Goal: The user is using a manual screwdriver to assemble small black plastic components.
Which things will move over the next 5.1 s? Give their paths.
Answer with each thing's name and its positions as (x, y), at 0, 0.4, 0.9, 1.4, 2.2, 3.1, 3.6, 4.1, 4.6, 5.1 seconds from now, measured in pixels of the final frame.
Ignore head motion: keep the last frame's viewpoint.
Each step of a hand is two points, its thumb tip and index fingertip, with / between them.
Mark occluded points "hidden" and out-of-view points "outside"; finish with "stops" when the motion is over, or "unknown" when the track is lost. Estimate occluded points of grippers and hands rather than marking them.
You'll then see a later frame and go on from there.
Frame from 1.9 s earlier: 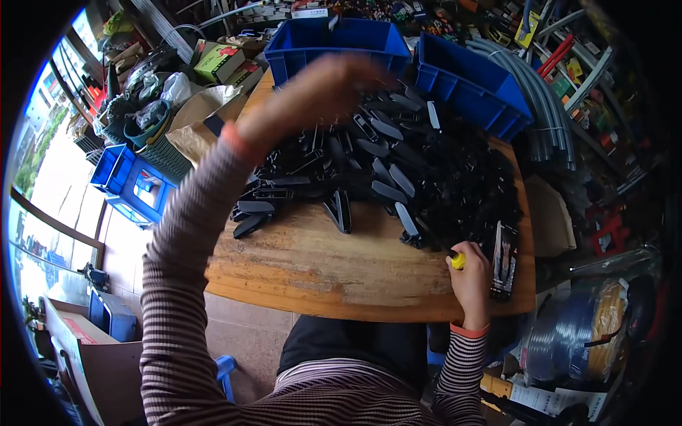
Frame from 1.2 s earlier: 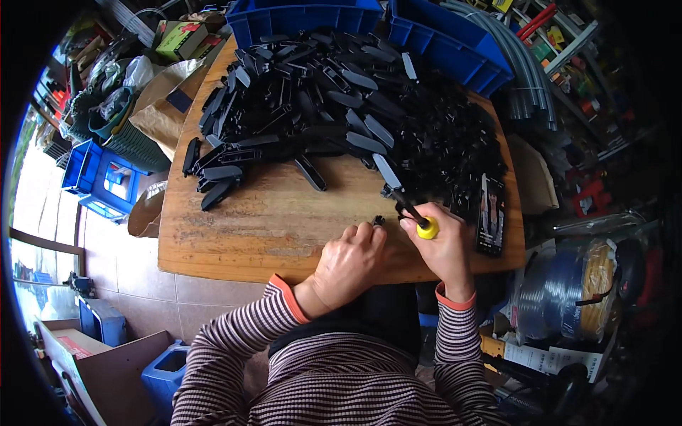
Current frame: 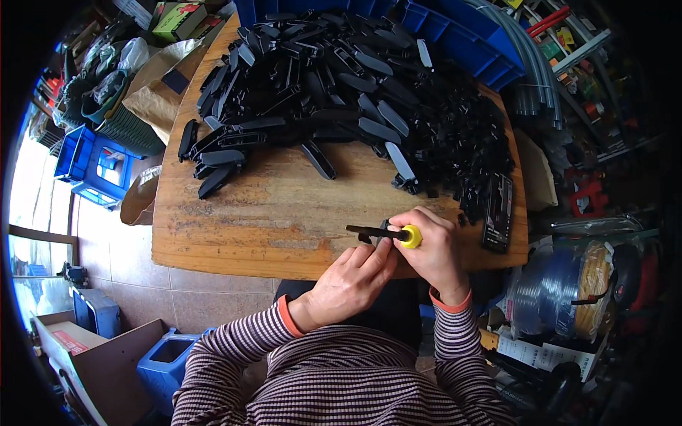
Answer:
yellow-handled hand tool: (409, 236) (396, 246) (457, 208) (485, 230) (451, 222) (441, 226) (420, 227) (412, 234) (488, 197) (439, 200)
long black plastic part: (385, 229) (383, 233) (387, 236) (381, 244) (372, 228) (384, 245) (390, 267) (393, 268) (396, 269) hidden
long black plastic part: (319, 161) (319, 161) (319, 161) (319, 161) (319, 161) (391, 219) (392, 231) (397, 230) (403, 229) (396, 208)
left hand: (377, 279)/(394, 256) (374, 280)/(391, 259) (378, 282)/(392, 261) outside (378, 264)/(400, 252) (382, 249)/(398, 216) (382, 265)/(396, 232) unknown
right hand: (397, 233)/(400, 222) (393, 237)/(395, 227) (402, 200)/(407, 199) (476, 216)/(481, 218) (438, 219)/(449, 213) (420, 216)/(427, 209) (410, 222)/(413, 210) (407, 225)/(410, 217) (455, 177)/(453, 183) (429, 196)/(438, 190)

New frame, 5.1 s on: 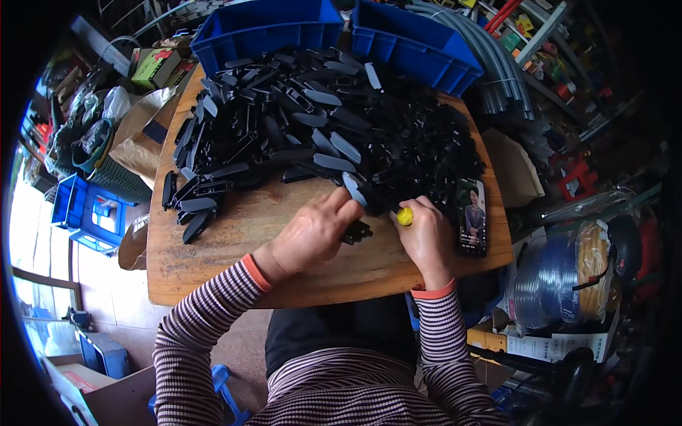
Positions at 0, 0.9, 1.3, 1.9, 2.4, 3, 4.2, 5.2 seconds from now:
yellow-handled hand tool: (405, 216) (404, 237) (364, 241) (373, 243) (476, 199) (418, 220) (413, 226) (371, 244)
long black plastic part: (355, 190) (343, 243) (347, 241) (344, 235) (347, 239) (319, 198) hidden hidden
long black plastic part: hidden (306, 172) (306, 172) (306, 172) (306, 172) (317, 169) (355, 266) (344, 259)
left hand: (343, 233)/(359, 214) (354, 294)/(365, 282) (347, 294)/(360, 277) (347, 294)/(361, 277) (340, 291)/(359, 270) (304, 202)/(317, 183) (339, 316)/(347, 285) (333, 317)/(347, 289)
right hand: (394, 214)/(402, 206) (381, 232)/(386, 225) (357, 231)/(353, 225) (359, 235)/(358, 228) (442, 183)/(439, 189) (408, 220)/(416, 212) (397, 234)/(405, 220) (350, 250)/(350, 239)

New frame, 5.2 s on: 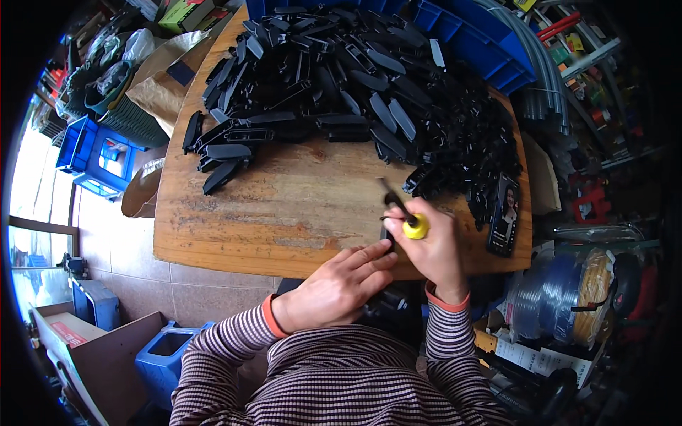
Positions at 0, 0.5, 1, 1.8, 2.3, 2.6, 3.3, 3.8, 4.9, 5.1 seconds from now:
yellow-handled hand tool: (416, 225) (417, 236) (467, 201) (453, 211) (459, 218) (458, 220) (434, 224) (416, 234) (445, 196) (506, 196)
long black plastic part: (387, 235) (392, 231) (392, 230) (383, 214) hidden hidden hidden hidden hidden hidden
long black plastic part: (346, 134) (346, 134) (346, 134) (346, 134) (346, 134) (354, 136) (396, 221) (393, 224) stops
left hand: (360, 295)/(382, 268) (365, 295)/(388, 271) (363, 297)/(387, 271) (366, 213)/(392, 194) (370, 57)/(382, 37) (338, 157)/(360, 141) (371, 269)/(399, 240) (377, 273)/(402, 250) (376, 269)/(400, 252) (373, 267)/(400, 250)
right hand: (392, 227)/(395, 216) (403, 228)/(403, 221) (416, 190)/(422, 186) (450, 209)/(457, 199) (453, 218)/(457, 206) (453, 221)/(457, 209) (411, 220)/(418, 211) (404, 223)/(406, 216) (421, 177)/(416, 188) (482, 183)/(481, 187)

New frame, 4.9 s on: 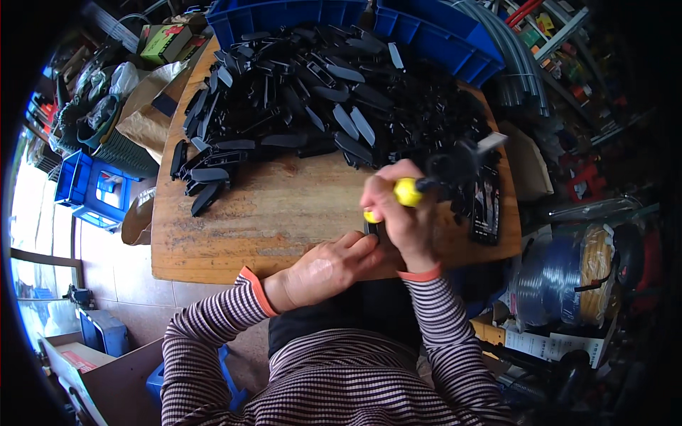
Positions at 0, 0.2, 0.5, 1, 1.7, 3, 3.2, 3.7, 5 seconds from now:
yellow-handled hand tool: (408, 192) (475, 183) (440, 208) (423, 216) (397, 235) (254, 233) (380, 228) (397, 218) (466, 182)
long black plastic part: (372, 229) (369, 228) (371, 225) (369, 225) (368, 223) (169, 194) hidden hidden hidden
long black plastic part: (209, 175) (209, 175) (209, 175) (209, 175) (209, 175) (209, 175) (207, 181) (354, 222) (358, 211)
left hand: (357, 272)/(379, 253) (354, 270)/(378, 251) (355, 266)/(381, 247) (359, 268)/(381, 247) (359, 271)/(379, 251) (173, 196)/(167, 177) (212, 185)/(212, 164) (354, 241)/(348, 232) (353, 249)/(376, 228)
right hand: (380, 177)/(379, 188) (448, 174)/(449, 178) (429, 207)/(437, 199) (407, 217)/(411, 206) (383, 226)/(384, 218) (256, 233)/(254, 223) (348, 228)/(357, 220) (378, 213)/(382, 203) (444, 172)/(448, 174)

